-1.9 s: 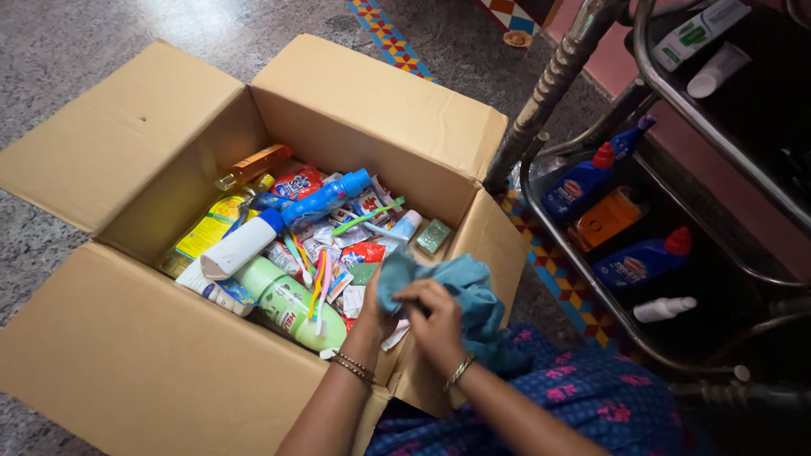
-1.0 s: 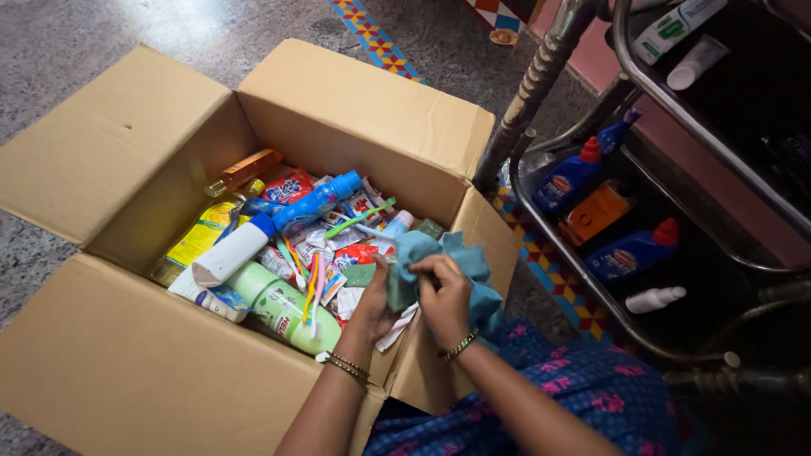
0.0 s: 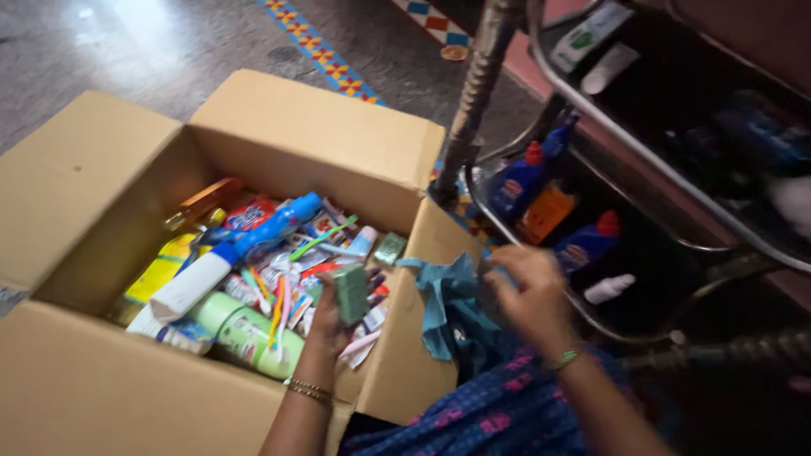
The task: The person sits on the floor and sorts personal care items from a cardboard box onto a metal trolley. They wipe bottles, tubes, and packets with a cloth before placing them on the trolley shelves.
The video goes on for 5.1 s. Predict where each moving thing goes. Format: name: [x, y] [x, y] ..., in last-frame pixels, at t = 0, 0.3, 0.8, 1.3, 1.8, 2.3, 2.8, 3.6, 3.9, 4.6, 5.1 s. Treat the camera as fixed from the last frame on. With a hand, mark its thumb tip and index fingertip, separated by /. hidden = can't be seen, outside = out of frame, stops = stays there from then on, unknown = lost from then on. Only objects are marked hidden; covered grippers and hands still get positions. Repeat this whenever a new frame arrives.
green wrapped soap bar: [351, 293] [377, 276] [456, 276] [473, 277] [486, 267] [624, 155] [678, 102] [670, 100] [656, 120] [445, 309] [409, 336]
small dark plastic packet: [697, 147] [697, 147] [714, 139] [683, 156] [680, 127] [701, 8] [650, 9] [632, 15] [652, 17] stops
left hand: [318, 274]/[364, 265] [346, 259]/[388, 247] [433, 247]/[470, 246] [451, 250]/[487, 251] [481, 246]/[488, 250] [633, 140]/[619, 125] [684, 91]/[651, 67] [674, 90]/[644, 71] [665, 109]/[640, 84] [442, 305]/[443, 293] [376, 327]/[398, 316]
right hand: [495, 280]/[495, 262] [662, 198]/[694, 174] [680, 162]/[721, 124] [680, 196]/[691, 140] [697, 145]/[706, 120] [725, 9]/outside [680, 2]/[674, 6] [637, 36]/[634, 26] [700, 9]/[688, 0] [492, 296]/[486, 271] [467, 342]/[477, 287]

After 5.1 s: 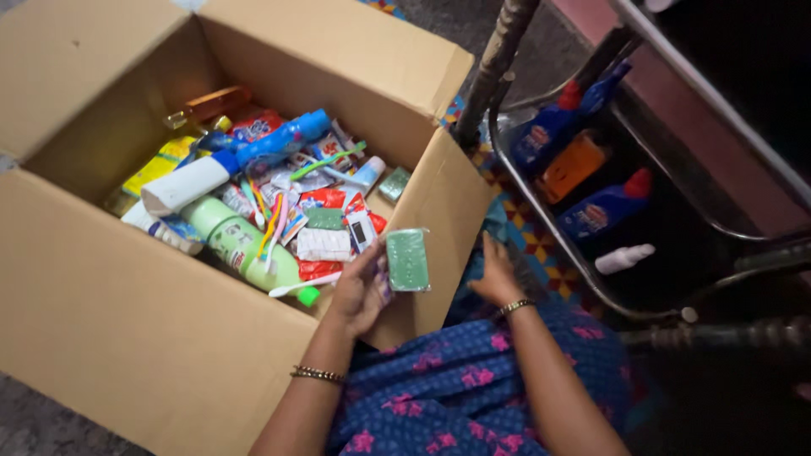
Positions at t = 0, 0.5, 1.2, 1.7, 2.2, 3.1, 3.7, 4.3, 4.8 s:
teal cloth: [488, 241] [483, 240] [464, 262] [523, 261] [561, 194] [519, 118] [551, 81] [781, 107] outside
green wrapped soap bar: [407, 260] [398, 256] [407, 282] [442, 240] [472, 180] [445, 136] [475, 122] [664, 118] outside
blue plastic packet: outside outside outside outside outside outside outside outside [806, 65]
left hand: [373, 244]/[397, 239] [345, 233]/[395, 233] [416, 278]/[415, 256] [463, 254]/[448, 217] [499, 198]/[481, 158] [465, 148]/[450, 122] [497, 135]/[481, 108] [681, 146]/[659, 76] [781, 100]/outside
right hand: [466, 285]/[486, 230] [468, 282]/[471, 274] [426, 290]/[435, 277] [739, 185]/[789, 156] outside outside [776, 4]/outside outside [786, 96]/[806, 55]

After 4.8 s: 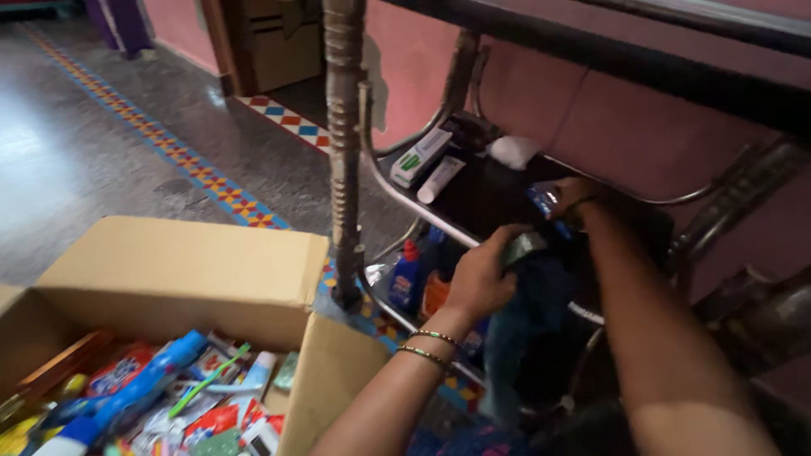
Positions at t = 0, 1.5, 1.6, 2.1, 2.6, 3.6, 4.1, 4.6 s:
teal cloth: [526, 317] [471, 297] [439, 328] outside outside outside outside outside
green wrapped soap bar: [521, 248] [435, 265] [403, 299] [282, 455] outside outside outside outside
blue plastic packet: [549, 204] [564, 175] stops
left hand: [510, 271]/[525, 224] [445, 283]/[429, 257] [417, 314]/[400, 286] outside/[278, 443] outside outside outside outside
right hand: [552, 223]/[550, 193] [486, 165]/[501, 146] [428, 255]/[433, 226] outside/[305, 453] outside outside outside outside

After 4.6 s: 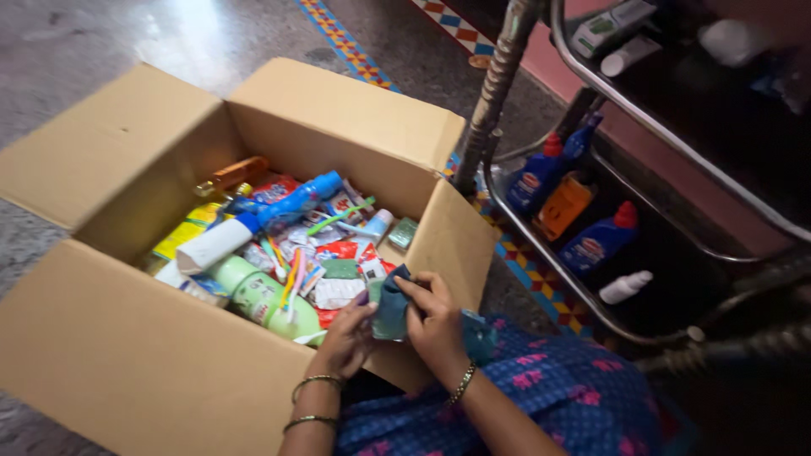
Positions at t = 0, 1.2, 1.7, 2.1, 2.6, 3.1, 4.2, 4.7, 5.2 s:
teal cloth: [424, 314] [433, 325] [419, 332] [421, 328] [421, 328] [420, 323] [401, 322] [427, 320] [413, 321]
green wrapped soap bar: [380, 301] [378, 298] [364, 286] [361, 287] [359, 293] [359, 311] [366, 322] hidden hidden
left hand: [374, 305]/[386, 286] [365, 292]/[375, 277] [350, 293]/[376, 280] [350, 295]/[370, 280] [348, 297]/[366, 283] [340, 298]/[369, 283] [350, 299]/[379, 293] [385, 312]/[384, 299] [356, 293]/[380, 283]
right hand: [414, 302]/[399, 280] [410, 312]/[399, 288] [366, 332]/[364, 296] [371, 328]/[365, 295] [378, 329]/[364, 296] [376, 304]/[368, 279] [370, 295]/[369, 283] [377, 322]/[350, 304] [386, 311]/[378, 295]

